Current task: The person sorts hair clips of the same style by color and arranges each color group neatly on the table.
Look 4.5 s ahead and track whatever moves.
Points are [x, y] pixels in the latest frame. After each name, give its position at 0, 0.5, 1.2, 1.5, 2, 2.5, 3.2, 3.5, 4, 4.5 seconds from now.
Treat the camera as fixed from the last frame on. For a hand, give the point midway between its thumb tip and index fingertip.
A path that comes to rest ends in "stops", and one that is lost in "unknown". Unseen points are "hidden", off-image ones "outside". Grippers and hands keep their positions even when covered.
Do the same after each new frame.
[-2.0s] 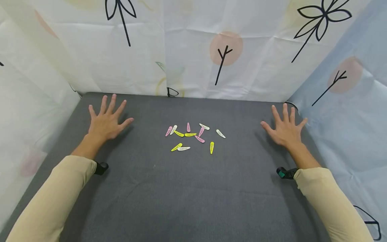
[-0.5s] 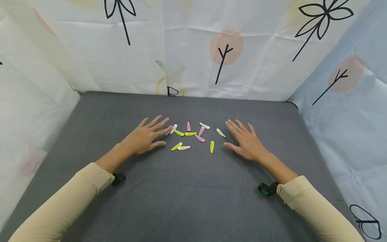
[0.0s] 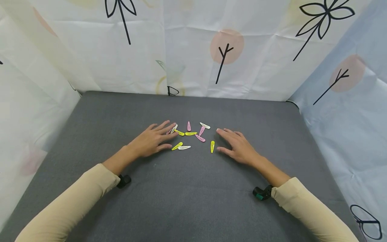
yellow hair clip: [177, 146] [177, 146] [177, 146] [177, 146] [179, 146] [179, 145] [175, 143] [169, 139] [157, 133] [152, 129]
right hand: [217, 141] [211, 147] stops

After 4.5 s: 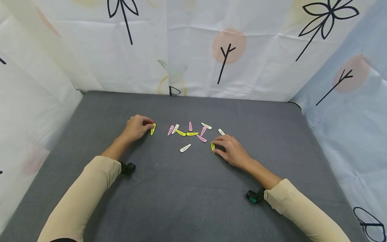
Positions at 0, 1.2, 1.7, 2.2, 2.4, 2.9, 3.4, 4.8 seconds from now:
left hand: [152, 125] [151, 124] [151, 126] [155, 125] [162, 126] [176, 130] [182, 134] [177, 130]

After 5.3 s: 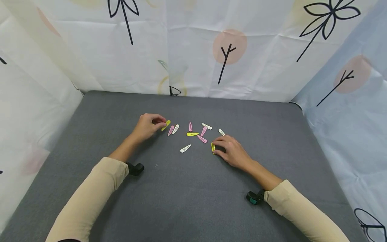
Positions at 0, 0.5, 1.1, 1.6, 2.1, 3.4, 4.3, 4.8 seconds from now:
yellow hair clip: [166, 125] [157, 127] stops
left hand: [165, 124] [155, 124] [154, 126] [155, 127] [155, 128] [160, 127] [184, 132] [188, 133]

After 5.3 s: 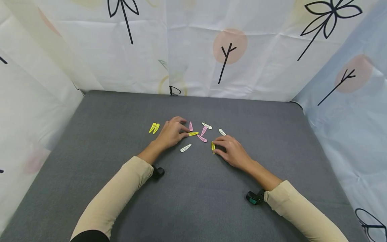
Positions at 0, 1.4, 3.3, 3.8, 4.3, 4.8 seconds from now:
yellow hair clip: [193, 134] [186, 127] [162, 129] stops
left hand: [188, 134] [181, 127] [162, 122] [162, 122] [161, 122] [169, 123]

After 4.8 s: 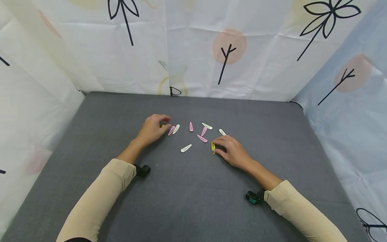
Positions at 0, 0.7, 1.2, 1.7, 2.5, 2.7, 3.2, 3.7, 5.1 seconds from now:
yellow hair clip: [213, 147] [213, 147] [213, 147] [213, 147] [214, 149] [214, 149] [212, 150] [203, 144] [166, 132]
left hand: [170, 123] [198, 136] [208, 142] [213, 144] [213, 146] [213, 147] [211, 147] [200, 140] [166, 127]
right hand: [212, 148] [222, 133] stops

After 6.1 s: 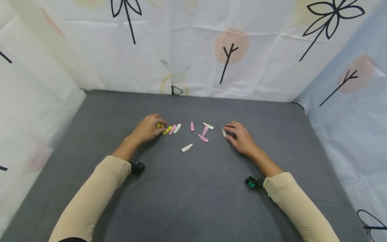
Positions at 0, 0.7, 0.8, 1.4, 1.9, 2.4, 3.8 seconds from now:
left hand: [165, 128] [162, 129] [163, 129] [167, 131] [167, 129] [174, 126] [175, 125]

